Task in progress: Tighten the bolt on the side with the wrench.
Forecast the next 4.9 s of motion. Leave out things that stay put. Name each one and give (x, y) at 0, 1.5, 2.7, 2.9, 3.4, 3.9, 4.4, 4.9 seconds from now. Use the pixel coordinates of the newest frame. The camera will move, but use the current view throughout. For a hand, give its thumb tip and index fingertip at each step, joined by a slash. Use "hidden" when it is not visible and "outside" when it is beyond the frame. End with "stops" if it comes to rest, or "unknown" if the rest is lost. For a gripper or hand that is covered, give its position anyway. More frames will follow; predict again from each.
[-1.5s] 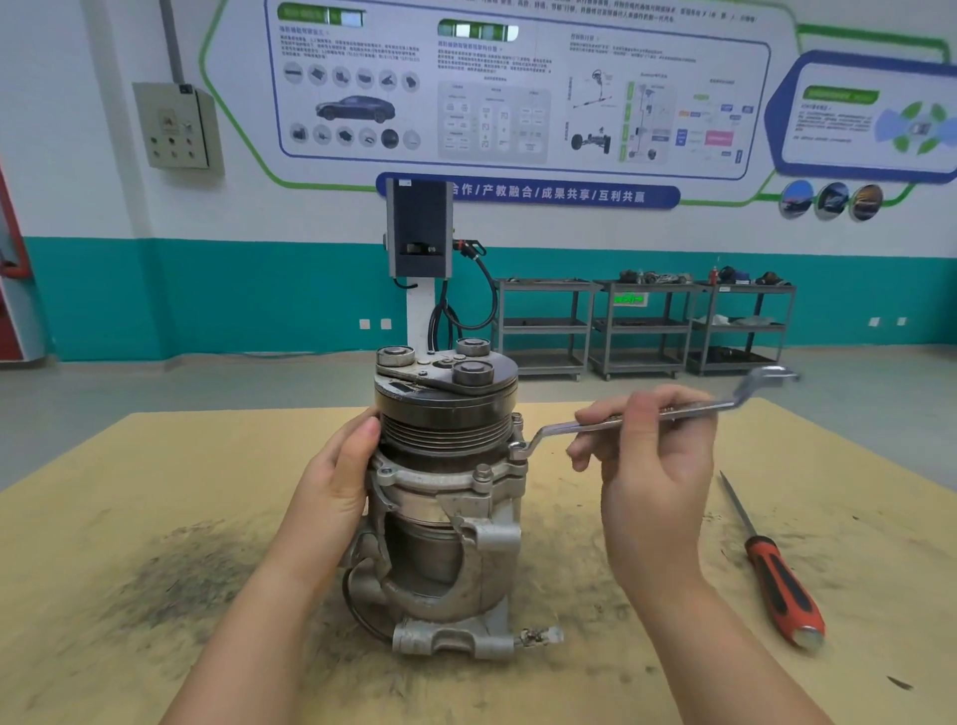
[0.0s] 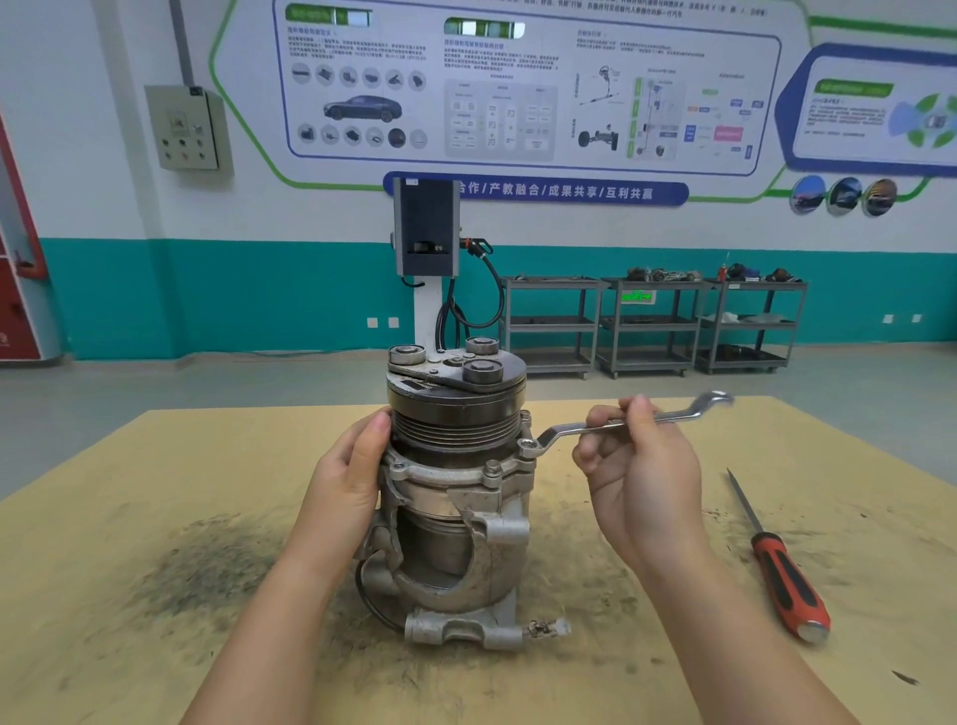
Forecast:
silver offset ring wrench: (628, 423) (520, 541) (670, 458) (576, 541) (667, 413) (583, 402) (613, 510) (525, 471)
right hand: (638, 396)/(616, 407) (478, 492)/(485, 487) (661, 418)/(602, 435) (530, 474)/(503, 484) (662, 385)/(617, 382) (587, 370)/(578, 379) (567, 467)/(538, 463) (483, 444)/(505, 394)

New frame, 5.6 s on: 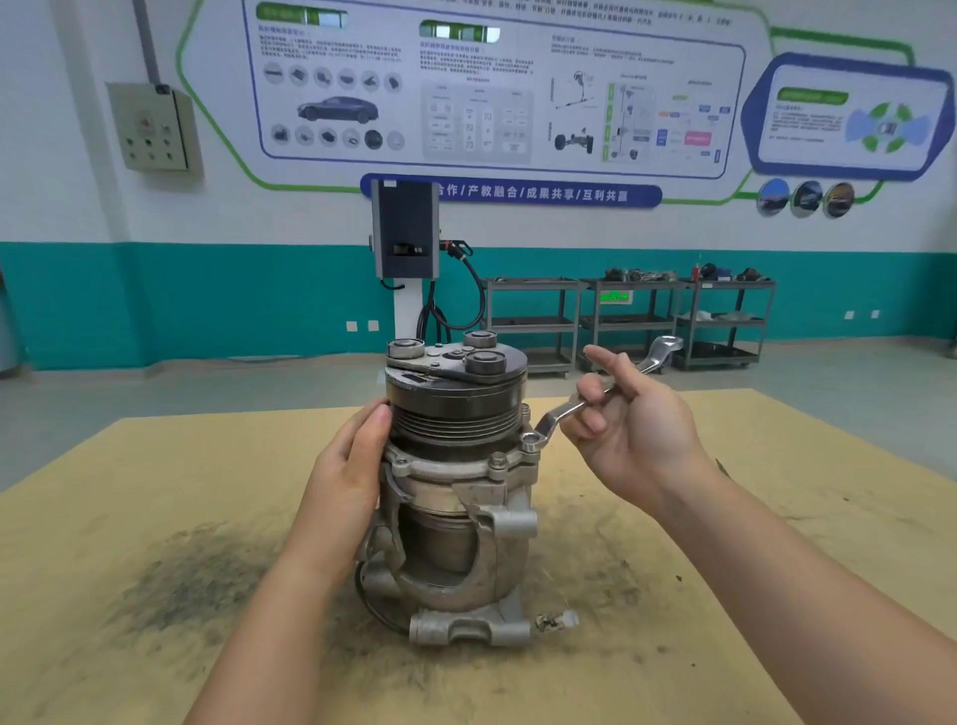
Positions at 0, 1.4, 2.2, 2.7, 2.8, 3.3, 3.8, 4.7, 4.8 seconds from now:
silver offset ring wrench: (601, 395) (627, 399) (636, 510) (640, 412) (637, 409) (658, 432) (660, 394) (639, 433) (596, 463)
left hand: (380, 405)/(410, 397) (377, 405)/(410, 401) (377, 410)/(422, 419) (377, 410)/(421, 416) (377, 410)/(421, 416) (378, 412)/(419, 421) (375, 428)/(373, 424) (358, 412)/(410, 400) (356, 416)/(405, 415)
right hand: (612, 359)/(583, 356) (626, 397)/(630, 371) (594, 465)/(563, 452) (646, 398)/(645, 381) (642, 397)/(640, 380) (652, 412)/(652, 407) (663, 376)/(661, 369) (606, 404)/(600, 415) (546, 436)/(543, 430)

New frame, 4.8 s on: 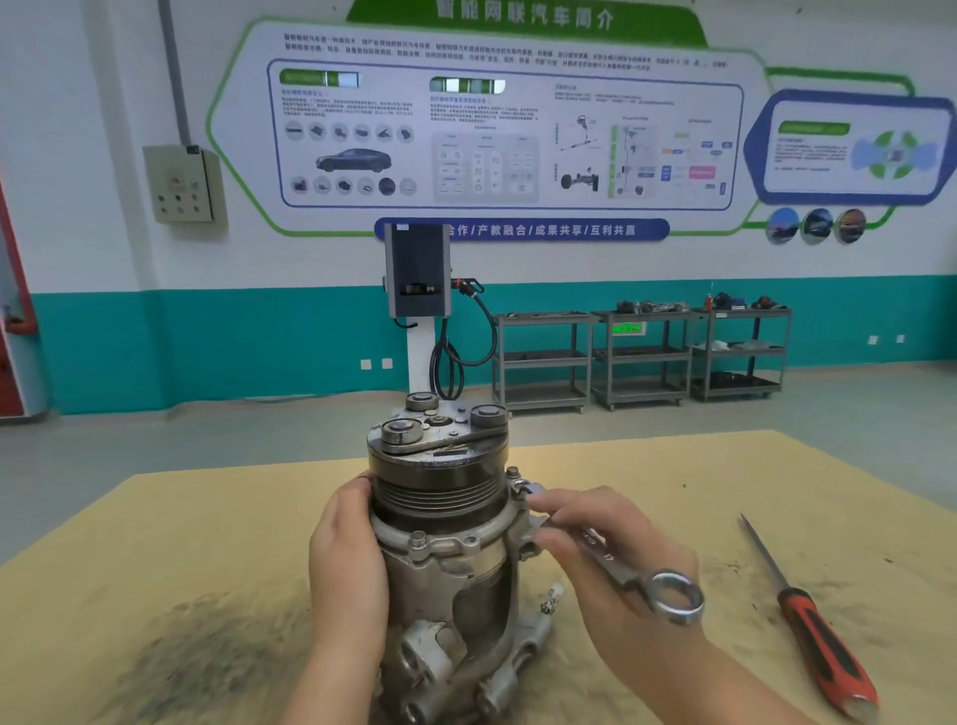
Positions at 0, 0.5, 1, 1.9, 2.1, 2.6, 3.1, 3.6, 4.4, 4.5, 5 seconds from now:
silver offset ring wrench: (601, 553) (627, 421) (610, 439) (629, 423) (601, 440) (637, 474) (610, 464) (607, 447) (624, 438) (613, 444) (607, 523)
metal AC compressor with pulley: (446, 561) (445, 548) (460, 535) (459, 532) (452, 533) stops
left hand: (356, 484)/(405, 483) (351, 486)/(389, 489) (368, 467)/(400, 478) (373, 460)/(402, 469) (370, 453)/(404, 455) (379, 457)/(402, 448) (384, 451)/(390, 451) (387, 448)/(395, 446) (379, 448)/(399, 451) stops
right hand: (547, 522)/(544, 514) (589, 402)/(585, 388) (611, 426)/(615, 415) (628, 399)/(633, 386) (606, 424)/(613, 406) (637, 442)/(622, 445) (566, 439)/(548, 443) (610, 429)/(607, 429) (622, 418)/(614, 414) (611, 426)/(609, 425) (561, 485)/(539, 485)

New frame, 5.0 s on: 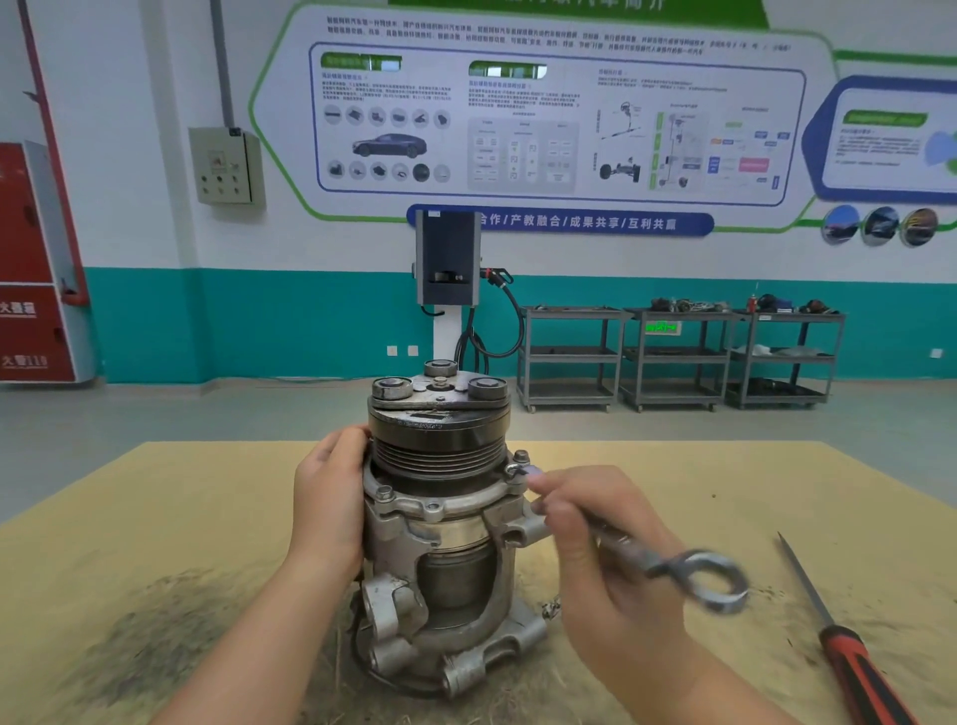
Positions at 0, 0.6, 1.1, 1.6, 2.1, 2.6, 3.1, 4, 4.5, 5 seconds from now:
silver offset ring wrench: (613, 538) (621, 445) (612, 439) (650, 470) (655, 431) (621, 432) (661, 467) (632, 459) (628, 436) (621, 522)
right hand: (558, 486)/(534, 485) (620, 423)/(613, 422) (613, 414)/(602, 419) (646, 443)/(640, 444) (661, 405)/(648, 410) (623, 403)/(605, 417) (642, 436)/(627, 434) (634, 434)/(627, 436) (626, 413)/(616, 419) (571, 470)/(543, 473)

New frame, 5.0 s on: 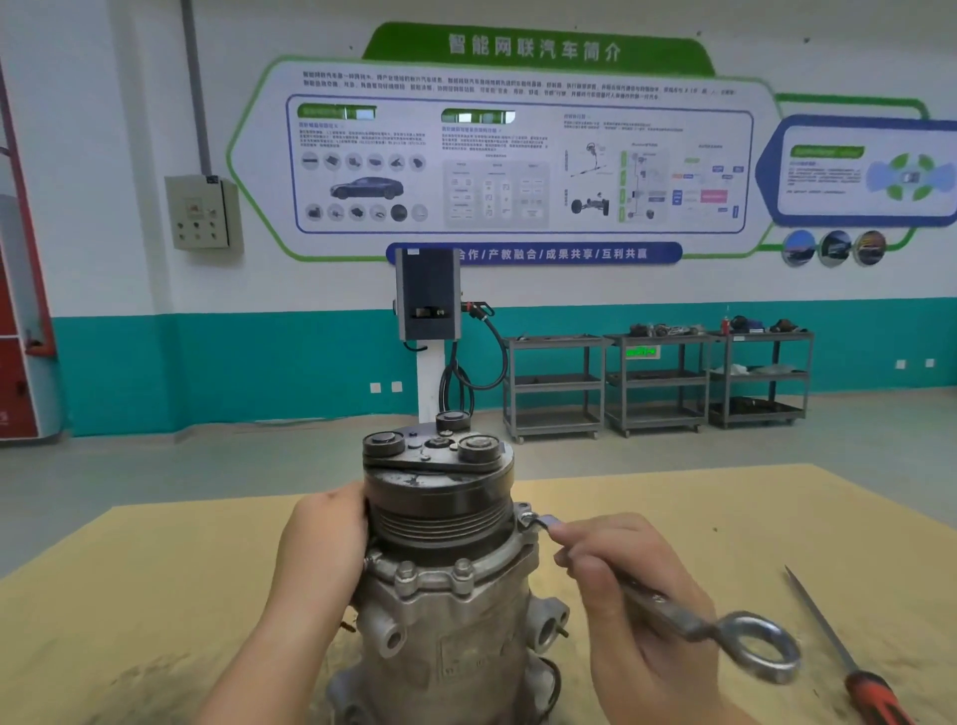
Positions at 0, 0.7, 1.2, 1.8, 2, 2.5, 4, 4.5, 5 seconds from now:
silver offset ring wrench: (643, 595) (635, 489) (643, 494) (666, 492) (645, 492) (657, 585) (672, 566) (658, 507) (699, 539)
metal AC compressor with pulley: (444, 583) (447, 592) (444, 593) (444, 593) (444, 593) (446, 593) (445, 596) (455, 606) (454, 598)
left hand: (351, 483)/(367, 513) (357, 494)/(376, 529) (350, 495)/(365, 528) (353, 495)/(369, 527) (353, 494)/(369, 529) (350, 496)/(365, 529) (361, 489)/(371, 529) (333, 538)/(380, 555) (381, 477)/(417, 499)
right hand: (585, 539)/(553, 541) (630, 470)/(631, 467) (638, 470)/(638, 472) (656, 481)/(664, 467) (637, 484)/(643, 469) (595, 531)/(577, 525) (598, 508)/(581, 473) (644, 490)/(654, 472) (670, 510)/(688, 498)

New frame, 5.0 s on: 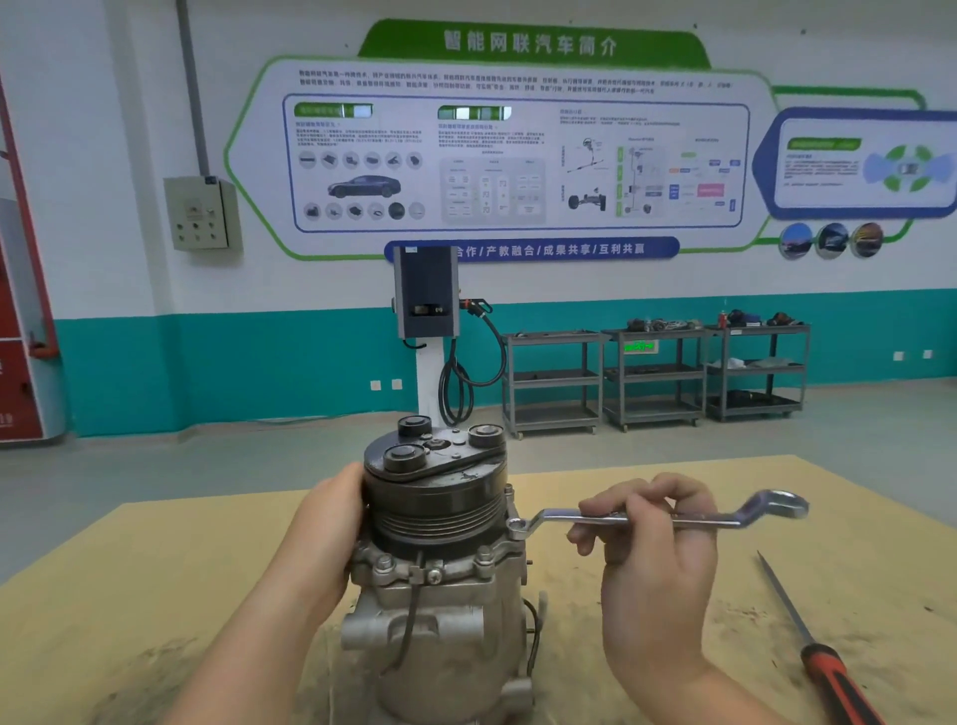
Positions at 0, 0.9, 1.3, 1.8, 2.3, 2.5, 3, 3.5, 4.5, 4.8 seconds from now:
silver offset ring wrench: (652, 520) (634, 475) (603, 476) (656, 552) (420, 600) (650, 513) (636, 511) (577, 594) (494, 707) (518, 656)
metal AC compressor with pulley: (441, 578) (434, 578) (438, 585) (443, 587) (436, 581) (440, 580) (441, 580) (435, 579) (441, 601) (455, 614)
left hand: (374, 470)/(407, 489) (352, 478)/(371, 503) (350, 479)/(368, 499) (349, 480)/(364, 509) (357, 472)/(355, 502) (359, 471)/(355, 501) (373, 476)/(383, 484) (384, 479)/(406, 496) (386, 506)/(409, 534) (342, 491)/(379, 488)
right hand: (629, 495)/(642, 484) (627, 456)/(631, 437) (599, 456)/(601, 453) (632, 510)/(609, 513) (416, 562)/(420, 556) (606, 475)/(615, 433) (629, 489)/(624, 477) (503, 543)/(484, 534) (453, 630)/(454, 616) (468, 618)/(468, 600)

